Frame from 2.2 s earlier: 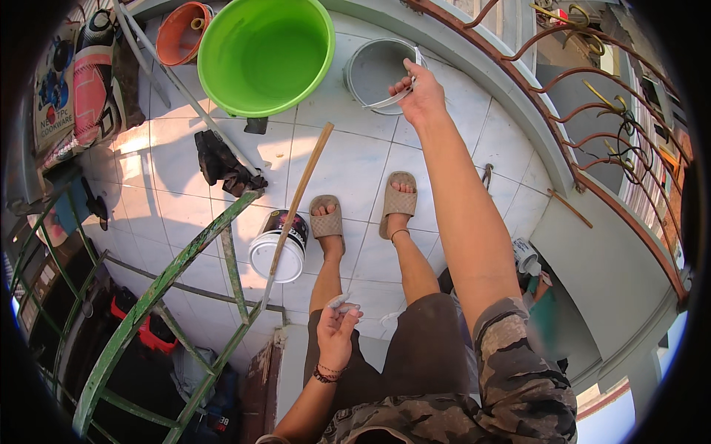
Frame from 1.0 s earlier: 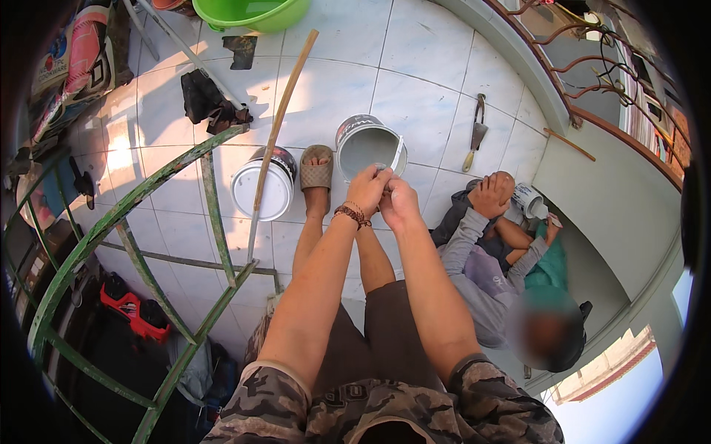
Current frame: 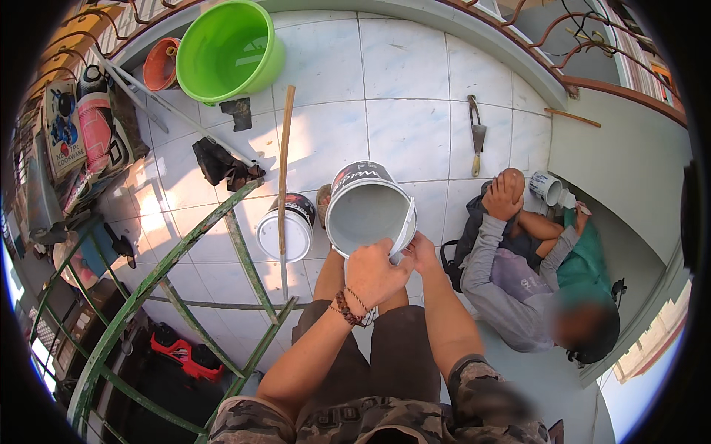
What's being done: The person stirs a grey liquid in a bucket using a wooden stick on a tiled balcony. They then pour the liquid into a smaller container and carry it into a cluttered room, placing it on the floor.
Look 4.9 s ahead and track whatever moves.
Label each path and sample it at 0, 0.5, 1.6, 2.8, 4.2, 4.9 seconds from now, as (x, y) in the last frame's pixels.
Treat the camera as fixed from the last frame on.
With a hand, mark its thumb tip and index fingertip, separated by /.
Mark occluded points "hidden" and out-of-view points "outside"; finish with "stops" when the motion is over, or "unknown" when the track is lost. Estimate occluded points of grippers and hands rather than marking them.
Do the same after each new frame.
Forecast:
open paint bucket with white handle: (369, 211) (367, 216) (415, 205) (415, 206) (428, 212) (430, 212)
left hand: (405, 258)/(386, 259) (417, 284)/(396, 285) (442, 276)/(446, 267) (426, 263)/(432, 252) (443, 263)/(448, 246) (448, 263)/(452, 244)
right hand: (411, 228)/(405, 227) (380, 201)/(372, 199) (415, 261)/(404, 251) (405, 250)/(393, 239) (427, 254)/(413, 244) (429, 257)/(413, 249)

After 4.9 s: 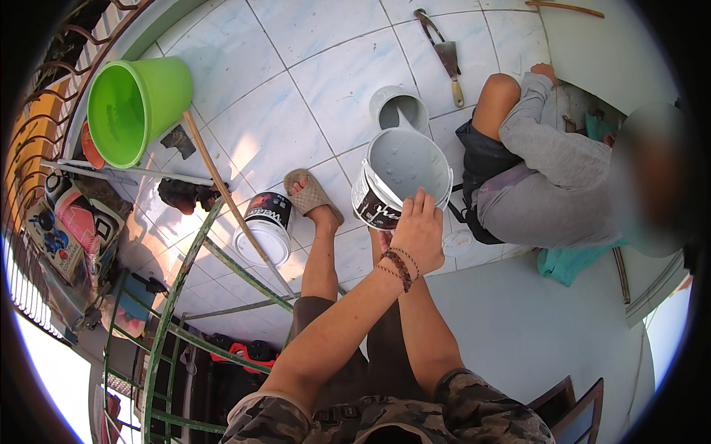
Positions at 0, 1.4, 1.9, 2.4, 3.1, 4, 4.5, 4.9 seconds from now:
open paint bucket with white handle: (402, 176) (400, 181) (400, 183) (399, 183) (383, 178) (380, 178) (366, 173) (318, 177)
right hand: (419, 227)/(401, 219) (423, 232)/(405, 229) (423, 235)/(404, 233) (425, 235)/(408, 233) (434, 232)/(415, 200) (399, 224)/(381, 214) (384, 213)/(367, 203) (371, 164)/(354, 156)

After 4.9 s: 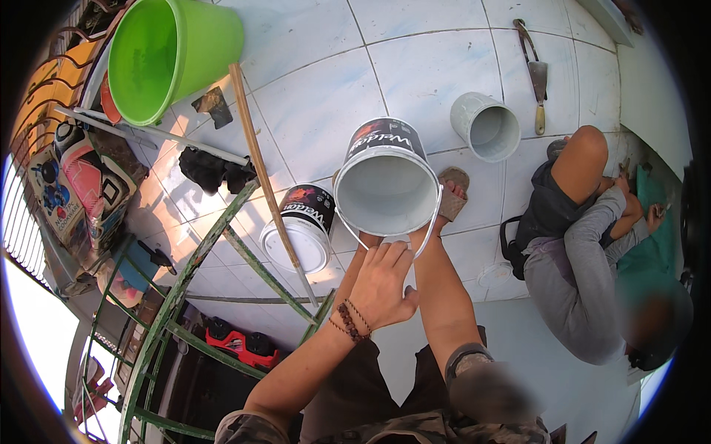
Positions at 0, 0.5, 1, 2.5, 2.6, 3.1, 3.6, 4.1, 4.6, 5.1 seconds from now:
open paint bucket with white handle: (386, 182) (355, 167) (355, 171) (323, 429) (324, 436) outside outside (259, 442) (261, 437) (285, 417)
left hand: (409, 289)/(412, 258) (398, 249)/(390, 229) (412, 249)/(406, 224) outside/(348, 432) outside/(341, 440) outside outside (254, 443)/(256, 440) (265, 441)/(266, 440) (280, 424)/(282, 424)
right hand: (441, 179)/(422, 165) (420, 128)/(410, 133) (344, 116)/(366, 102) (575, 287)/(575, 258) (561, 294)/(563, 269) (299, 431)/(299, 413) outside/(274, 439) outside/(247, 440) (220, 430)/(222, 426) (230, 423)/(233, 421)

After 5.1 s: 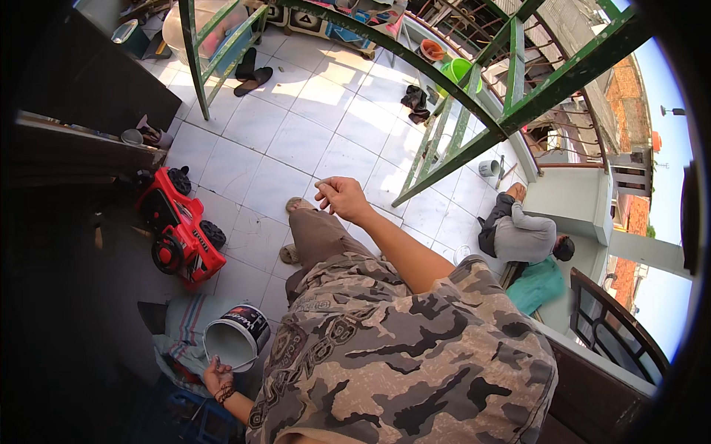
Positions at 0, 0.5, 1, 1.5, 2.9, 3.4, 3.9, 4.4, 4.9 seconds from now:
open paint bucket with white handle: (237, 337) (177, 328) (143, 355) (131, 399) (61, 373) (63, 375) (63, 373) (71, 387) (78, 397)
left hand: (210, 355)/(212, 356) (158, 365)/(158, 365) (145, 381)/(144, 382) (129, 400)/(128, 402) (63, 381)/(64, 379) (61, 377)/(62, 379) (62, 377)/(64, 379) (66, 383)/(68, 385) (73, 393)/(74, 394)
right hand: (320, 186)/(319, 192) (249, 175)/(257, 189) (335, 219)/(337, 216) (255, 234)/(261, 235) (75, 261)/(78, 259) (67, 270)/(70, 268) (74, 276)/(76, 275) (77, 317)/(79, 316) unknown

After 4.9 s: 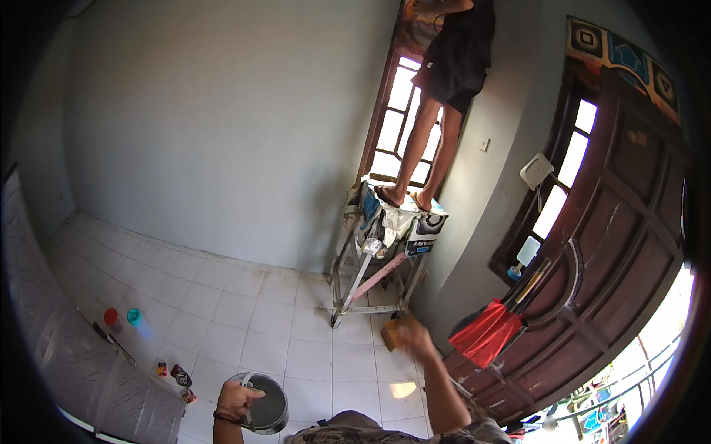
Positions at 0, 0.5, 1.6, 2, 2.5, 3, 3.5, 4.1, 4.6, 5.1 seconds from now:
open paint bucket with white handle: (259, 404) (241, 406) (206, 308) (182, 269) (152, 238) (113, 219) (72, 210) (22, 238) hidden hidden
left hand: (266, 393)/(257, 387) (245, 397)/(238, 404) (210, 303)/(210, 306) (187, 247)/(188, 254) (155, 223)/(152, 232) (116, 207)/(116, 211) (71, 205)/(71, 206) (19, 235)/(19, 238) unknown
right hand: (407, 339)/(409, 338) (342, 304)/(338, 289) (262, 280)/(262, 285) (180, 241)/(181, 256) (145, 215)/(144, 223) (108, 194)/(105, 202) (65, 200)/(65, 206) (30, 237)/(32, 241) unknown

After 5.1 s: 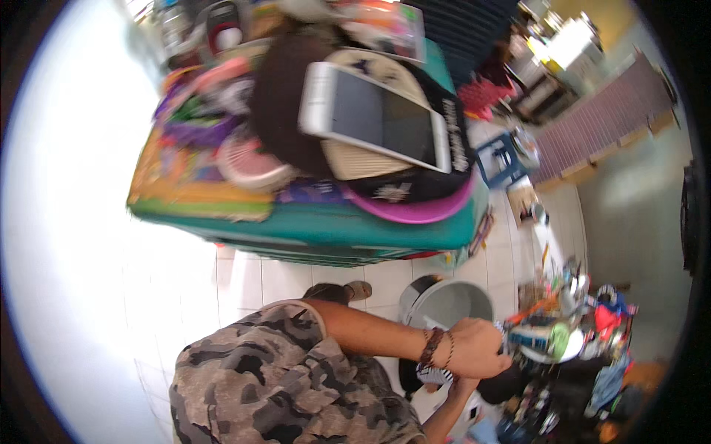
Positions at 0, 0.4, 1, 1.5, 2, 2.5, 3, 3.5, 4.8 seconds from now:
open paint bucket with white handle: (447, 314) (255, 330) (98, 187) (128, 82) outside outside outside outside outside
left hand: (500, 356)/(474, 353) (280, 352)/(275, 344) (95, 187)/(93, 195) (125, 77)/(122, 81) outside outside outside outside outside
right hand: (459, 350)/(452, 357) (366, 340)/(363, 347) (239, 265)/(242, 265) (223, 74)/(219, 82) (253, 72)/(251, 79) outside outside outside outside

